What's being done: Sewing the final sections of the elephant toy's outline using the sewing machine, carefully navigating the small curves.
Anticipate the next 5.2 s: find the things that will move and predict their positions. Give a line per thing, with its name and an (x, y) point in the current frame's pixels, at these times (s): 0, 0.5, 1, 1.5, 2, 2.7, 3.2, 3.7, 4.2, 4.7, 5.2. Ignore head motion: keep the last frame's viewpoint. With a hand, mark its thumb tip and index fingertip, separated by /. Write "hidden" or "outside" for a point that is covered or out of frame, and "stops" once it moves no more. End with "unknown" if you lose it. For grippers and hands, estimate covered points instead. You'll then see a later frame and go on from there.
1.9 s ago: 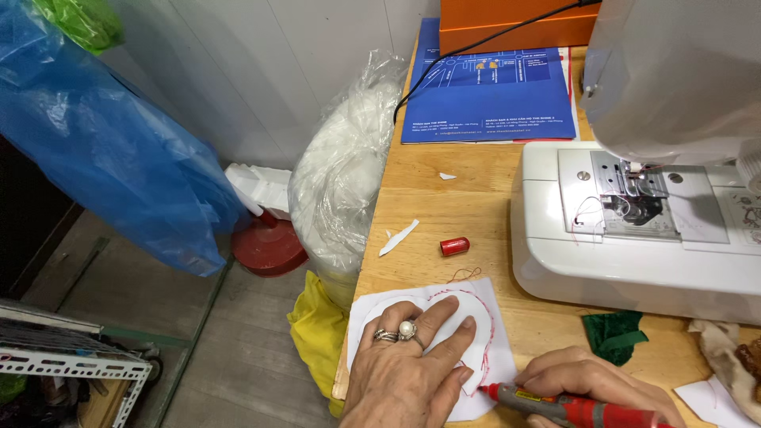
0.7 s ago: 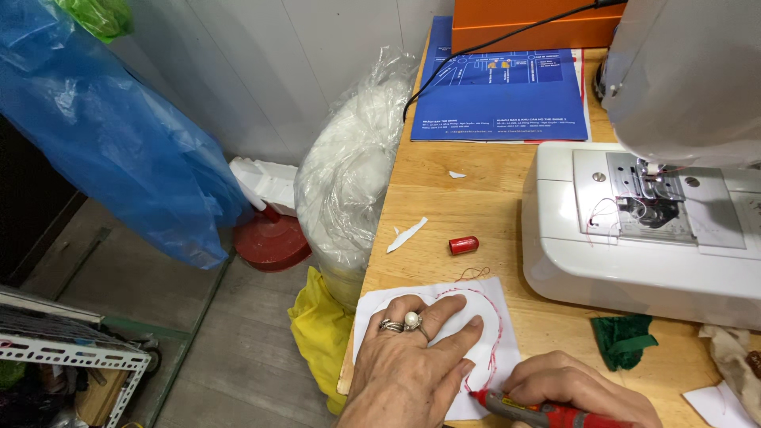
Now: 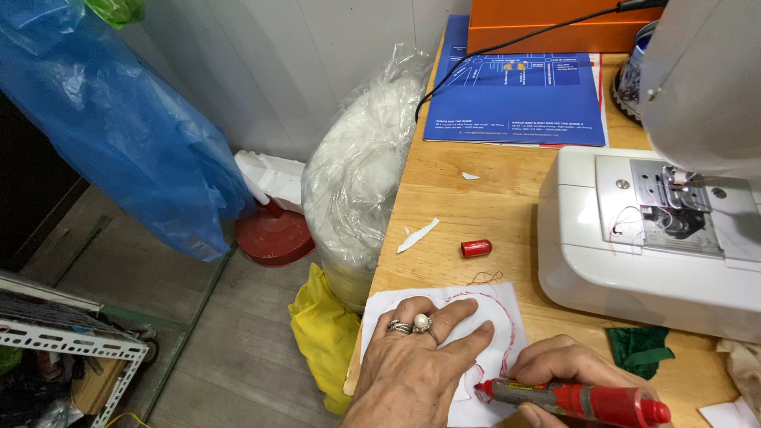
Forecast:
red and grey marker pen: (568, 399) (583, 393) (573, 392) (568, 389) (568, 389) (560, 391) (557, 402) (561, 406) (564, 409) (564, 415) (552, 418)
right hand: (515, 407)/(523, 393) (528, 400)/(537, 382) (521, 400)/(528, 383) (515, 394)/(521, 382) (514, 393)/(520, 383) (510, 403)/(514, 382) (508, 411)/(512, 400) (516, 421)/(518, 416) (526, 414)/(520, 418) (533, 413)/(519, 423) (544, 414)/(511, 427)

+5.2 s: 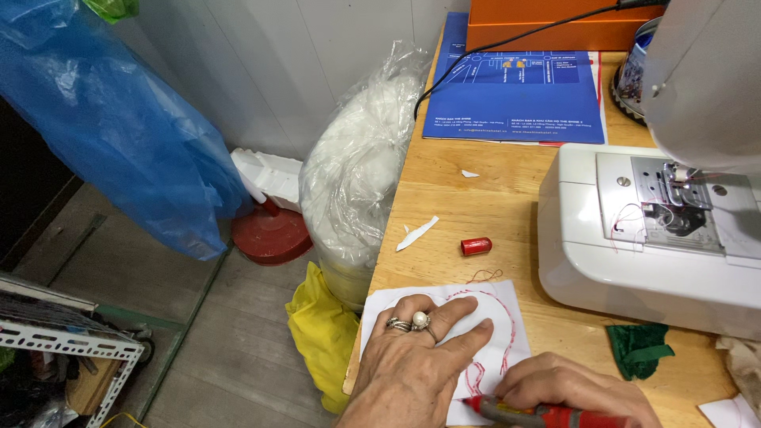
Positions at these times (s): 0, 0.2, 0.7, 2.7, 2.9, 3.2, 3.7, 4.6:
red and grey marker pen: (552, 416) (566, 413) (622, 373) (481, 272) (491, 278) (492, 283) (500, 290) (443, 267)
left hand: (458, 371)/(490, 338) (459, 370)/(491, 336) (460, 371)/(464, 332) (459, 319)/(458, 319) (457, 317)/(454, 315) (456, 313)/(451, 314) (458, 325)/(454, 321) (429, 312)/(451, 311)
right hand: (544, 412)/(510, 425) (540, 412)/(523, 419) (573, 380)/(579, 355) (456, 298)/(460, 273) (465, 300)/(467, 277) (463, 301)/(466, 284) (469, 305)/(473, 292) (419, 294)/(421, 276)

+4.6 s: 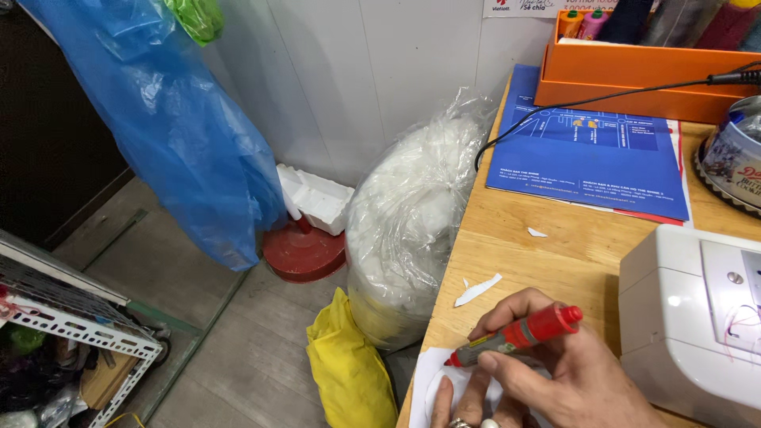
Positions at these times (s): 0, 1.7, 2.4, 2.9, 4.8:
red and grey marker pen: (514, 336) (532, 328) (479, 337) (500, 330) (473, 336)
left hand: (492, 383)/(515, 385) (520, 415)/(520, 397) unknown
right hand: (485, 362)/(488, 342) (500, 353)/(505, 334) (455, 367)/(455, 354) (471, 355)/(476, 339) (450, 369)/(449, 349)

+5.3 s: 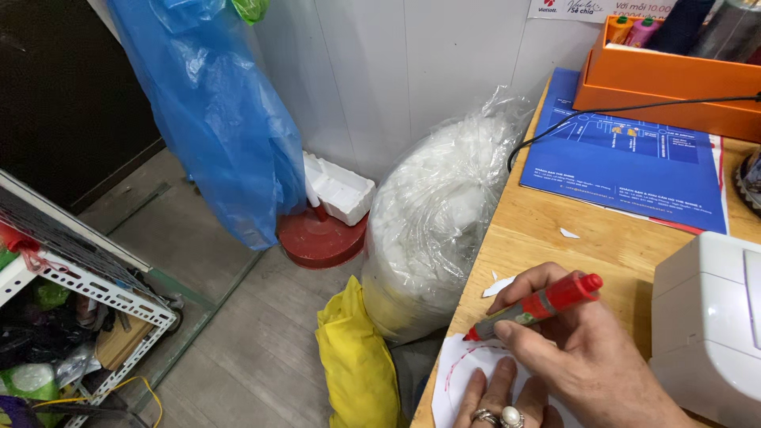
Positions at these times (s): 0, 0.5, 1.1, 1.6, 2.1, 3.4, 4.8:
red and grey marker pen: (531, 308) (536, 314) (566, 331) (494, 316) (517, 317) (493, 353) (538, 329)
left hand: (557, 419)/(554, 404) (555, 419)/(557, 400) outside/(557, 407) outside/(551, 372) outside/(548, 421) outside outside
right hand: (502, 333)/(505, 313) (506, 340)/(510, 319) (531, 353)/(535, 331) (473, 345)/(470, 326) (495, 345)/(486, 322) (473, 390)/(471, 366) (518, 351)/(523, 334)

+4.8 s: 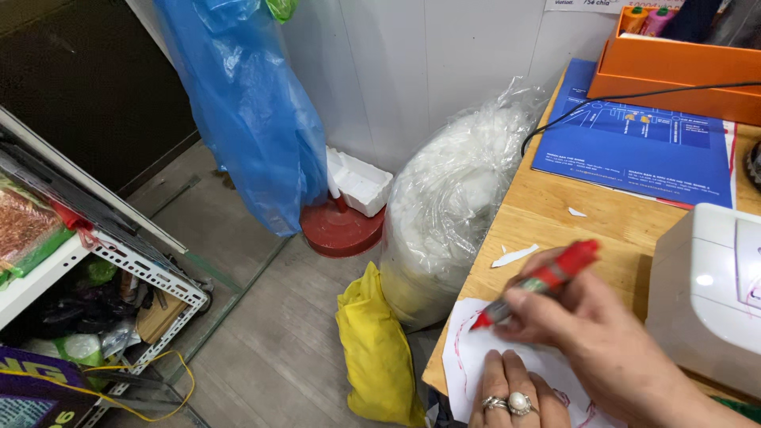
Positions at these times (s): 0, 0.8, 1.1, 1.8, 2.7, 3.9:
red and grey marker pen: (535, 284) (628, 311) (572, 366) (533, 377) (538, 394) (554, 406)
left hand: (548, 390)/(529, 382) (476, 338)/(512, 345) (485, 339)/(516, 334) (484, 335)/(514, 335) (479, 346)/(513, 337) (491, 389)/(513, 346)
right hand: (516, 302)/(522, 291) (596, 315)/(596, 315) (531, 382)/(550, 361) (495, 393)/(507, 382) (496, 413)/(512, 399) (511, 423)/(526, 410)

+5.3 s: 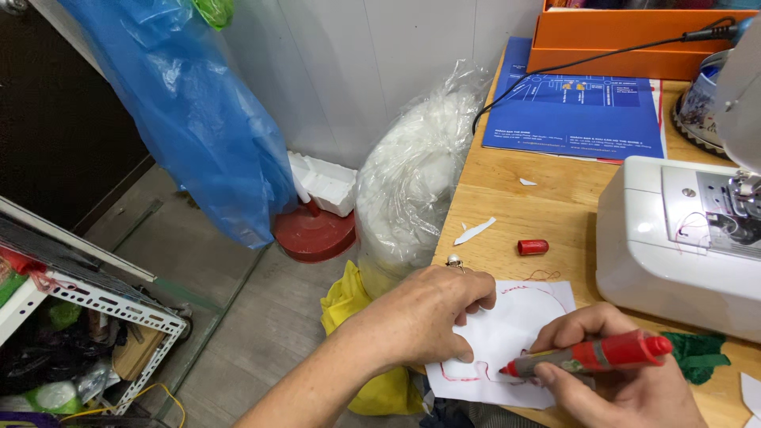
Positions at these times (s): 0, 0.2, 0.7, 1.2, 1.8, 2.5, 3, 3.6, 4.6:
red and grey marker pen: (585, 357) (568, 359) (553, 355) (555, 355) (560, 361) (627, 397) (583, 393) (608, 392) outside
left hand: (462, 358)/(482, 322) (466, 359)/(481, 321) (466, 361)/(483, 322) (466, 359)/(483, 322) (465, 360)/(482, 321) (495, 364)/(485, 321) (499, 372)/(485, 324) (502, 371)/(488, 321) (510, 372)/(489, 365)
right hand: (537, 375)/(559, 362) (525, 379)/(541, 362) (514, 374)/(529, 360) (516, 373)/(533, 359) (519, 380)/(532, 368) (571, 402)/(604, 398) (539, 410)/(563, 393) (561, 400)/(593, 387) outside

